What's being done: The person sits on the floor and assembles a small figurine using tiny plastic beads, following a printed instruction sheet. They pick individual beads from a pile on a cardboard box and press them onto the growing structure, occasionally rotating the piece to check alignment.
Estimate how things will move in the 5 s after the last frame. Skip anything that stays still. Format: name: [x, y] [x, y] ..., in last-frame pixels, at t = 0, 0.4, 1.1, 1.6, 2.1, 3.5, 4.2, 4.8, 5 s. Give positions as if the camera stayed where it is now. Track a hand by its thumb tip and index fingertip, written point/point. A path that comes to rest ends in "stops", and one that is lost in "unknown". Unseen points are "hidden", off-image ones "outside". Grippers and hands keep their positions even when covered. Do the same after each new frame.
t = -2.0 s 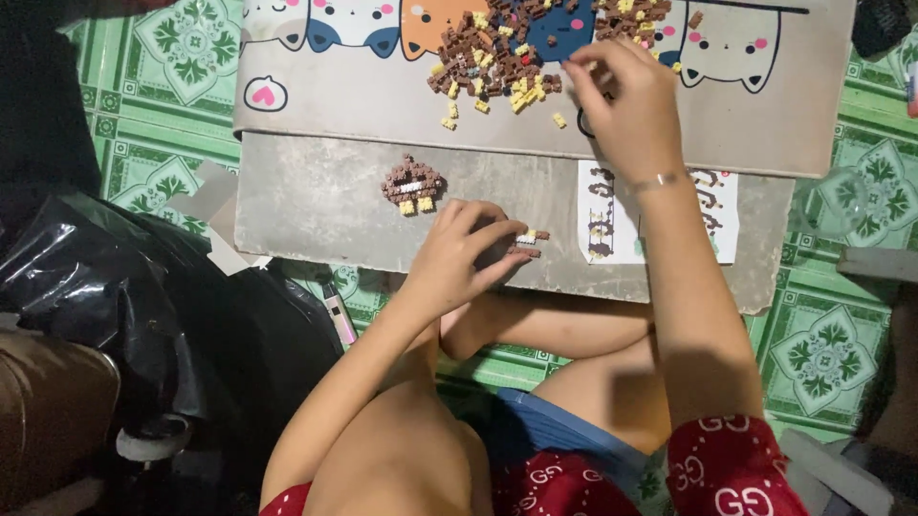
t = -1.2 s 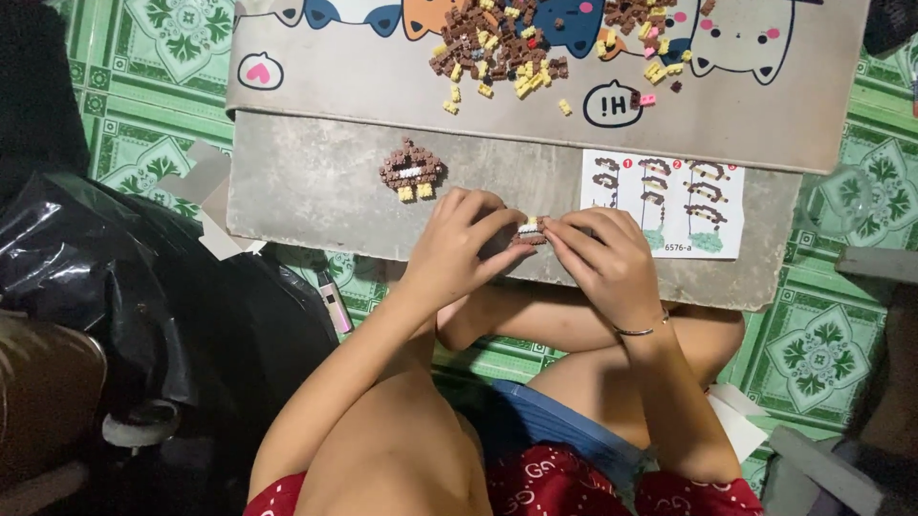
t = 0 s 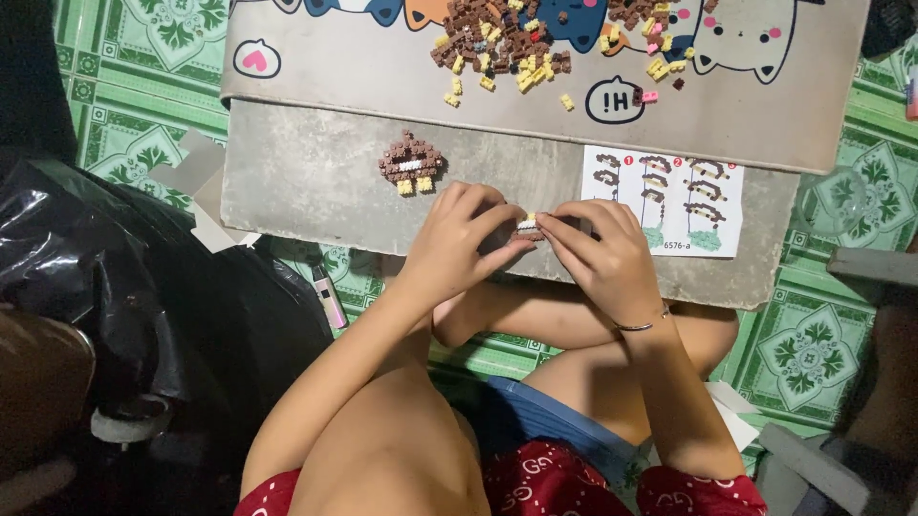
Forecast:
small brown, white and yellow block section: [529, 226] [527, 227] [527, 226] [528, 225] [528, 224] [528, 226] [527, 233] [536, 243] [537, 244]
left hand: [529, 243]/[520, 217] [528, 243]/[518, 217] [528, 244]/[516, 218] [526, 245]/[516, 216] [523, 241]/[517, 211] [525, 242]/[516, 217] [525, 259]/[516, 234] [533, 268]/[528, 227] [533, 269]/[527, 228]
right hand: [549, 229]/[544, 219] [546, 229]/[541, 219] [544, 232]/[540, 222] [540, 124]/[535, 107] [524, 118]/[523, 109] [552, 231]/[544, 229] [554, 229]/[546, 226] [547, 233]/[544, 224] [547, 232]/[545, 227]

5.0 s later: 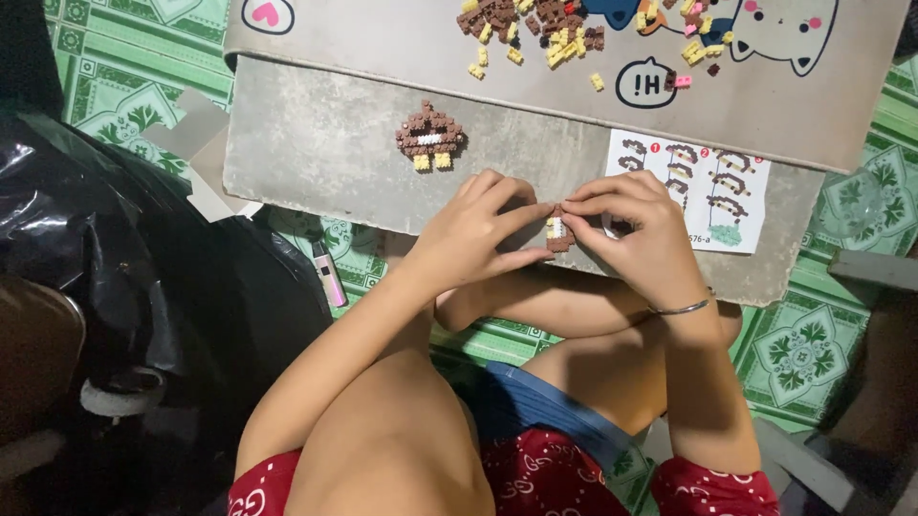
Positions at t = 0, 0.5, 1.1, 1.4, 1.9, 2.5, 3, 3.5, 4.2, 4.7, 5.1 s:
brown block figurine with yellow feet: [429, 138] [429, 138] [481, 144] [535, 179] [551, 179] stops
small brown, white and yellow block section: [558, 229] [561, 229] [555, 227] [558, 239] [562, 259] [545, 259] [543, 262] [545, 259] [541, 256] stops
left hand: [552, 254]/[548, 211] [551, 255]/[549, 209] [474, 175]/[473, 132] [529, 210]/[534, 156] [533, 253]/[531, 239] [530, 266]/[527, 256] [530, 267]/[528, 258] [525, 264]/[527, 256] stops
right hand: [568, 217]/[567, 211] [592, 238]/[580, 211] [533, 252]/[575, 218] [550, 260]/[568, 237] [560, 278]/[593, 249] [546, 279]/[573, 252] [546, 279]/[567, 255] [551, 278]/[574, 256] [545, 277]/[566, 256] stops

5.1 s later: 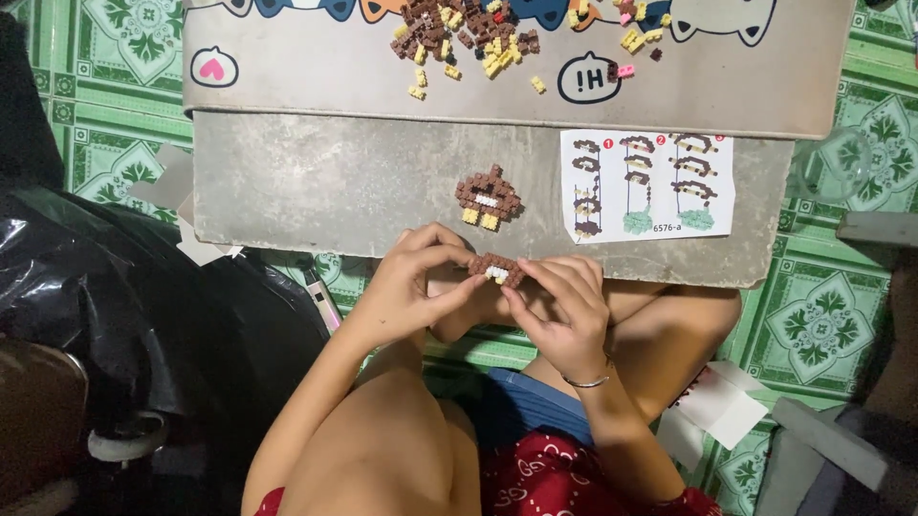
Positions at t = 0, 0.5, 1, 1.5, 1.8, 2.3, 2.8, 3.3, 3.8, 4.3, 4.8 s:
small brown, white and yellow block section: [496, 269] [498, 268] [499, 268] [495, 262] [495, 263] [486, 218] [488, 200] [497, 196] [496, 200] stops
left hand: [483, 283]/[480, 271] [474, 271]/[479, 263] [475, 268]/[476, 260] [468, 260]/[471, 251] [468, 260]/[469, 254] [466, 216]/[468, 211] [470, 195]/[472, 195] [483, 192]/[472, 178] [477, 195]/[480, 177] [478, 200]/[482, 182] [474, 202]/[479, 183]
right hand: [506, 288]/[520, 262] [509, 286]/[523, 263] [509, 285]/[523, 262] [504, 281]/[518, 257] [503, 281]/[516, 258] [498, 239]/[510, 211] [498, 220]/[509, 189] [506, 217]/[519, 185] [503, 220]/[514, 187] stops

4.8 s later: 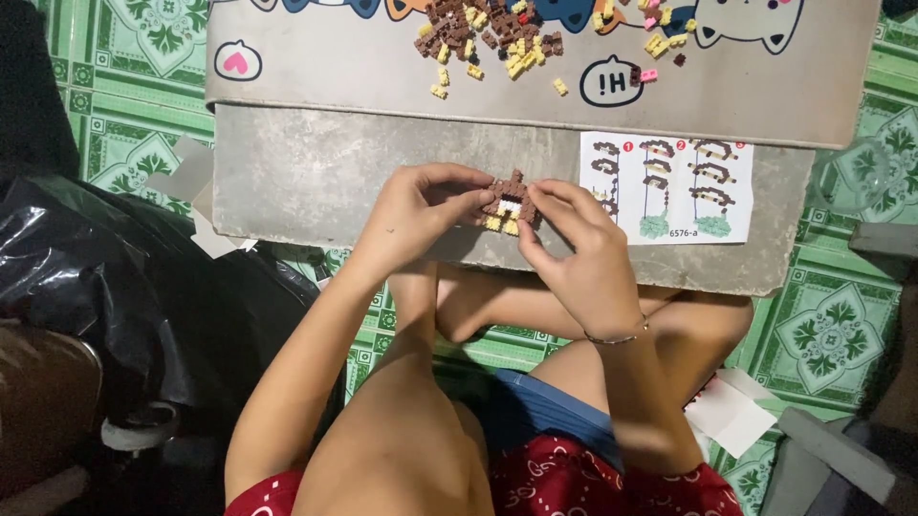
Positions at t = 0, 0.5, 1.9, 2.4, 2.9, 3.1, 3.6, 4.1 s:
brown block figurine with yellow feet: [506, 205] [502, 205] [447, 221] [446, 222] [445, 222] [447, 222] [453, 223] [467, 228]
small brown, white and yellow block section: [511, 202] [501, 200] [484, 204] [482, 203] [479, 202] [481, 202] [486, 203] [498, 221]
left hand: [491, 200]/[496, 182] [476, 200]/[480, 181] [457, 232]/[456, 197] [464, 229]/[462, 196] [449, 234]/[468, 215] [452, 236]/[468, 215] [462, 230]/[474, 215] [484, 241]/[475, 197]
right hand: [520, 221]/[526, 190] [511, 223]/[522, 178] [500, 218]/[495, 202] [502, 218]/[495, 207] [503, 225]/[498, 206] [505, 224]/[501, 205] [504, 227]/[499, 206] [498, 241]/[515, 180]

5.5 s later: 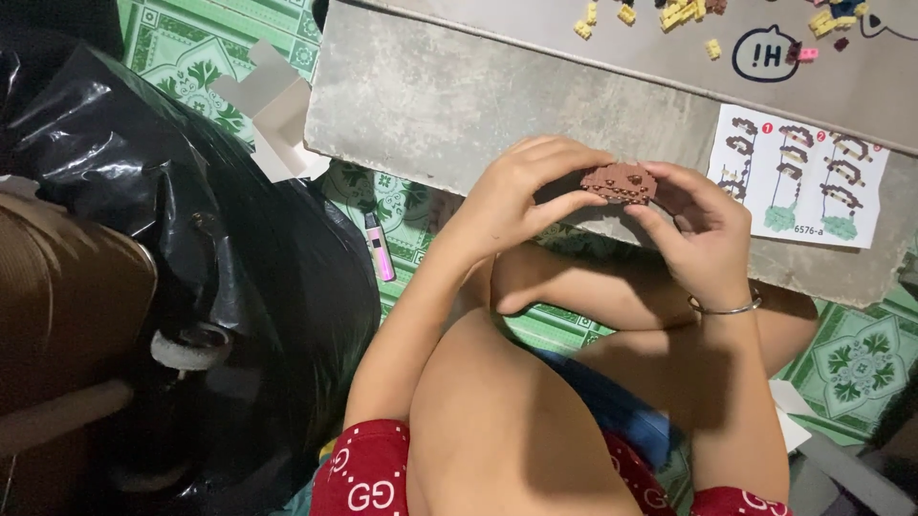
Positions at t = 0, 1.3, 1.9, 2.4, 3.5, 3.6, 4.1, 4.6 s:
brown block figurine with yellow feet: [618, 185] [624, 191] [628, 204] [628, 203] [621, 206] [619, 207] stops
left hand: [602, 199]/[613, 162] [612, 222]/[636, 158] [609, 218]/[633, 165] [605, 205]/[629, 172] [595, 205]/[621, 171] [592, 203]/[619, 171] [594, 206]/[616, 175] [596, 195]/[614, 165]
right hand: [630, 208]/[645, 171] [659, 185]/[661, 160] [630, 206]/[642, 177] [628, 202]/[641, 176] [637, 208]/[643, 181] [636, 209]/[642, 181] [638, 209]/[639, 183] [629, 212]/[647, 193]

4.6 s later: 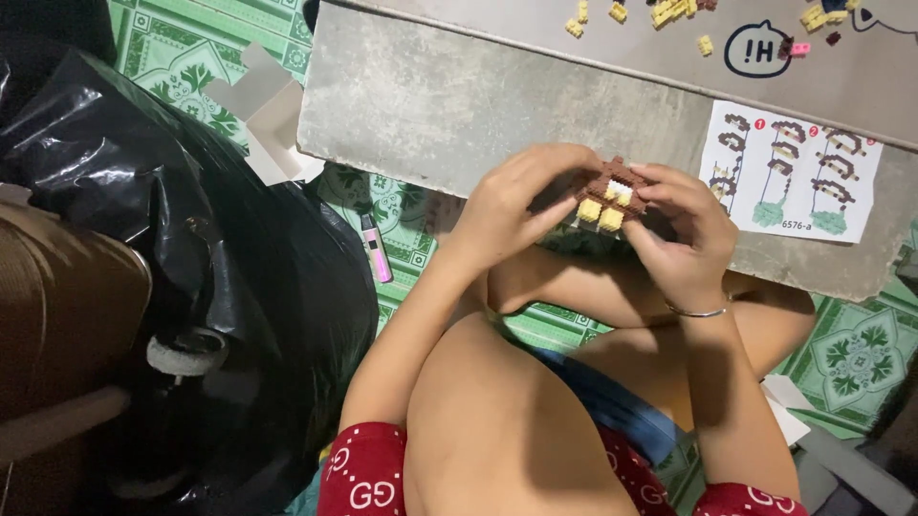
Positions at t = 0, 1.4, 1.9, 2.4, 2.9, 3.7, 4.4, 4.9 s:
brown block figurine with yellow feet: [608, 201] [605, 206] [601, 207] [603, 197] [599, 201] [604, 181] [604, 185] [598, 196]
small brown, white and yellow block section: [618, 186] [610, 192] [604, 190] [604, 180] [604, 181] [606, 164] [603, 167] [597, 176]
left hand: [590, 193]/[607, 163] [585, 187]/[598, 161] [580, 168]/[597, 173] [593, 201]/[593, 165] [595, 201]/[602, 165] [590, 194]/[600, 148] [589, 195]/[600, 149] [576, 190]/[589, 156]
right hand: [624, 210]/[642, 190] [647, 191]/[649, 143] [645, 182]/[625, 164] [652, 172]/[631, 158] [634, 192]/[626, 162] [612, 175]/[603, 170] [636, 176]/[615, 178] [728, 235]/[753, 203]

